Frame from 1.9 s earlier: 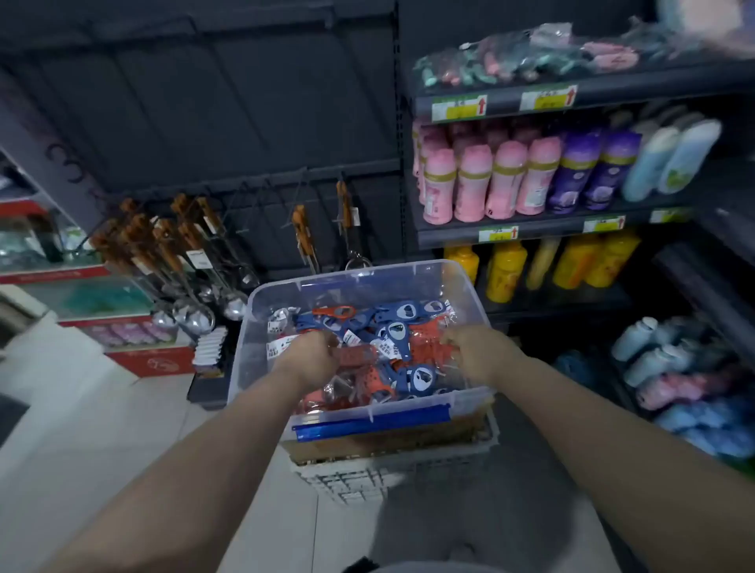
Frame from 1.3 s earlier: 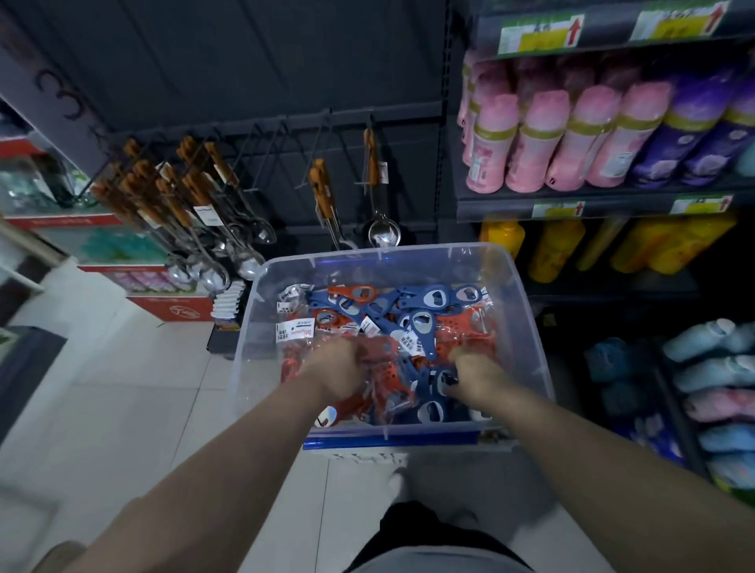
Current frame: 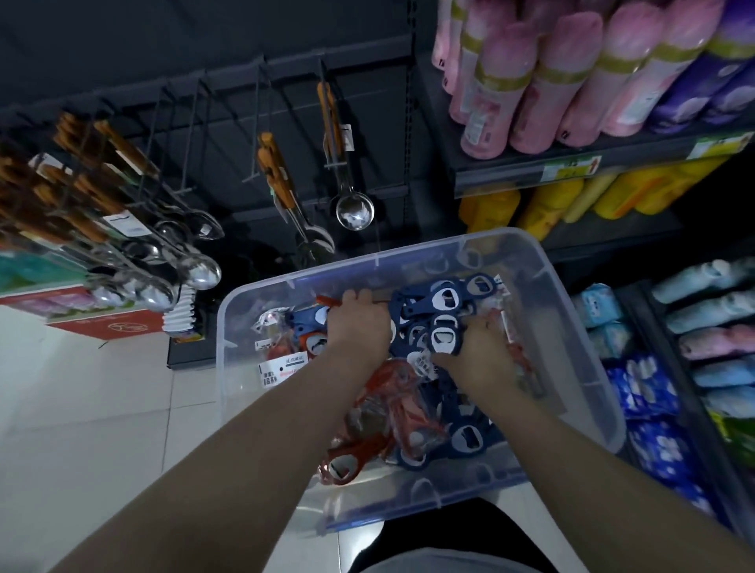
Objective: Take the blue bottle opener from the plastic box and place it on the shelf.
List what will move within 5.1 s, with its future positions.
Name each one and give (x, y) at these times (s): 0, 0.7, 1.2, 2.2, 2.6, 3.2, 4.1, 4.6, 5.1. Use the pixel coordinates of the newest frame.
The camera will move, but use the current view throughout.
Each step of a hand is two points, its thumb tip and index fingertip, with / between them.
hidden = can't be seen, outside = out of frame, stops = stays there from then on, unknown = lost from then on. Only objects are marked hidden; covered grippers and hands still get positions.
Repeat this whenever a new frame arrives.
blue bottle openers: (434, 300) (448, 297) (480, 277) outside outside outside stops
blue bottle opener: (445, 340) (502, 332) (580, 310) outside outside outside stops
bunch of blue bottle openers: hidden hidden hidden hidden hidden hidden (456, 302) (423, 300) (434, 302)
left hand: (376, 327)/(374, 305) (447, 312)/(427, 289) (477, 284)/(467, 285) outside outside outside (348, 362)/(353, 347) (354, 344)/(364, 327) (378, 332)/(374, 318)
right hand: (429, 357)/(459, 329) (504, 325)/(506, 303) (581, 299)/(579, 276) outside outside outside (496, 341)/(466, 329) (435, 305)/(440, 291) (448, 312)/(443, 284)

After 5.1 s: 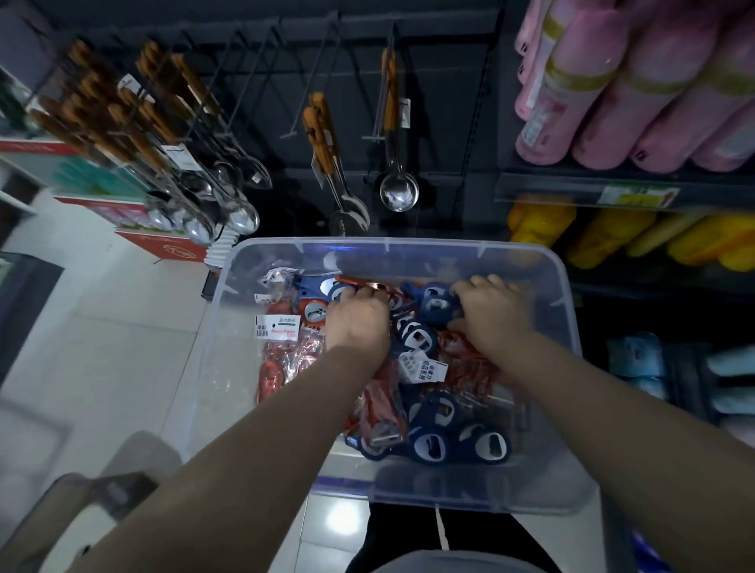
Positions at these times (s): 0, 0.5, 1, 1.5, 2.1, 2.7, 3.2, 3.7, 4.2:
bunch of blue bottle openers: hidden (425, 332) (412, 297) (420, 299) outside outside outside outside hidden
bunch of blue bottle openers: (439, 302) (453, 298) (477, 295) (512, 310) outside hidden hidden hidden hidden
left hand: (375, 316)/(375, 302) (410, 344)/(401, 321) (411, 303)/(394, 289) (424, 303)/(421, 278) outside outside outside outside (378, 379)/(380, 354)
right hand: (452, 316)/(455, 287) (486, 308)/(473, 286) (484, 303)/(482, 288) (519, 320)/(524, 290) outside outside outside outside (604, 433)/(566, 394)

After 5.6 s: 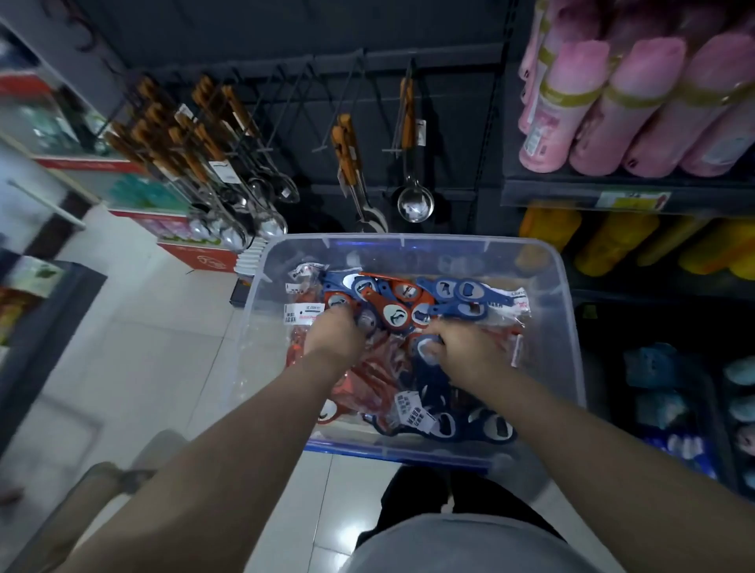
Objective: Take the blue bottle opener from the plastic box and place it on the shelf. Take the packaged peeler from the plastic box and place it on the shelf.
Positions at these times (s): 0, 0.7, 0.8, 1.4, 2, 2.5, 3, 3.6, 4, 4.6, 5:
bunch of blue and orange bottle openers: hidden hidden hidden hidden (402, 291) (511, 266) outside outside hidden hidden hidden
bunch of blue bottle openers: (429, 352) (427, 357) (424, 359) (461, 300) (456, 305) (578, 304) hidden outside hidden hidden hidden
left hand: (363, 319)/(349, 323) (370, 316)/(379, 292) (365, 318)/(371, 299) (376, 304)/(381, 283) (406, 295)/(395, 291) (505, 268)/(507, 268) outside outside outside (439, 355)/(440, 340) (380, 333)/(385, 322)
right hand: (427, 340)/(429, 340) (430, 358)/(430, 326) (429, 357)/(428, 331) (457, 301)/(463, 289) (458, 297)/(463, 297) (589, 285)/(596, 265) unknown

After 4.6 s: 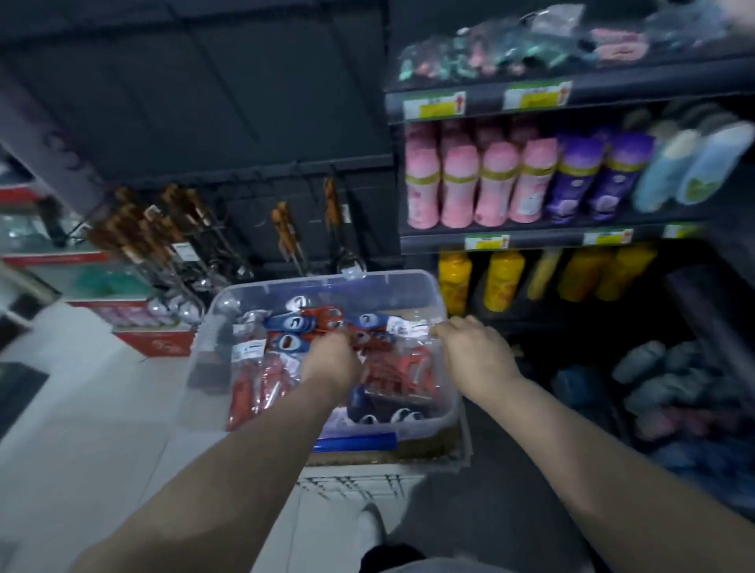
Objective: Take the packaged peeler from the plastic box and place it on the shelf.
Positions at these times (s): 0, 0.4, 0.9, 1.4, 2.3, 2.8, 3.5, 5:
packaged orange peelers: hidden hidden hidden (355, 350) (358, 358) (294, 327) (329, 334) hidden
bunch of packaged orange peelers: (413, 364) (413, 364) (396, 365) (396, 371) (399, 321) (378, 343) (409, 338) hidden
left hand: (350, 354)/(353, 346) (310, 353)/(316, 346) (308, 350)/(316, 345) (354, 361)/(355, 358) (357, 366)/(348, 370) (287, 347)/(288, 356) (322, 349)/(317, 339) unknown
right hand: (449, 348)/(433, 333) (391, 368)/(392, 350) (388, 344)/(404, 347) (379, 365)/(403, 345) (396, 316)/(404, 306) (368, 338)/(369, 325) (381, 349)/(398, 325) unknown

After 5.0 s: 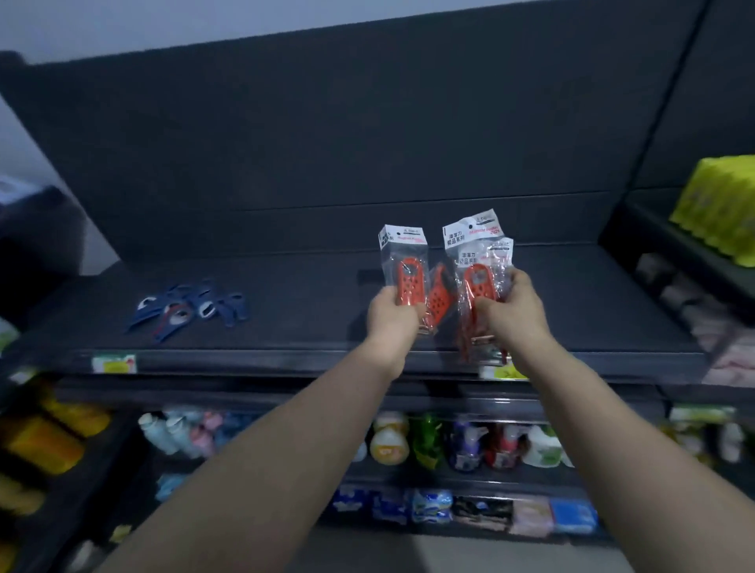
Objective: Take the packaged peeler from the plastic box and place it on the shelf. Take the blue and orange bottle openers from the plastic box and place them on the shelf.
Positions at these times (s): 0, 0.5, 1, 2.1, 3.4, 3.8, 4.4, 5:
packaged orange peelers: (412, 280) (470, 282) (461, 293) hidden hidden hidden hidden hidden
bunch of packaged orange peelers: (479, 284) (511, 295) (504, 279) hidden hidden hidden hidden hidden
left hand: (422, 309)/(422, 296) (472, 297)/(449, 261) (415, 294)/(411, 276) unknown
right hand: (478, 298)/(498, 268) (508, 288)/(521, 267) (471, 294)/(468, 283) outside outside outside outside outside

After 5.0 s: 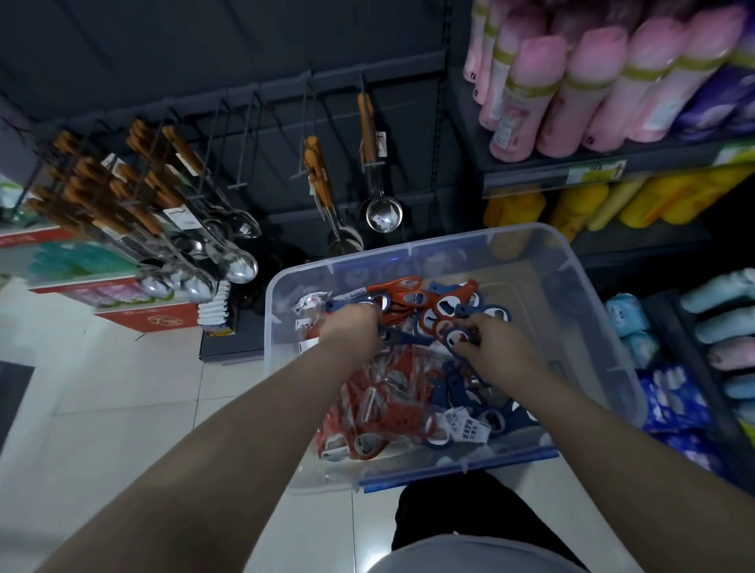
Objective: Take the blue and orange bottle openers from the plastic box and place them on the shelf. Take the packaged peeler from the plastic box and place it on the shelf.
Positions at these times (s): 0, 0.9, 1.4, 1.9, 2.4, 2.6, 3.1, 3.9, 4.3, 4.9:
blue bottle openers: (389, 333) outside outside outside outside hidden hidden hidden hidden hidden
bunch of blue and orange bottle openers: (458, 338) outside outside outside outside outside hidden hidden hidden hidden
packaged orange peeler: hidden hidden hidden hidden hidden hidden hidden (332, 353) (341, 360) (374, 344)
packaged orange peeler: hidden hidden hidden hidden hidden hidden (407, 415) (408, 391) (392, 363) (481, 356)
left hand: (384, 332)/(375, 324) outside outside outside outside (741, 337)/(714, 318) (354, 368)/(338, 350) (343, 350)/(319, 323) (366, 388)/(327, 365) (389, 367)/(364, 371)
right hand: (455, 334)/(463, 331) outside outside outside outside outside (486, 335)/(472, 331) (410, 399)/(420, 382) (378, 361)/(386, 354) (459, 351)/(481, 336)

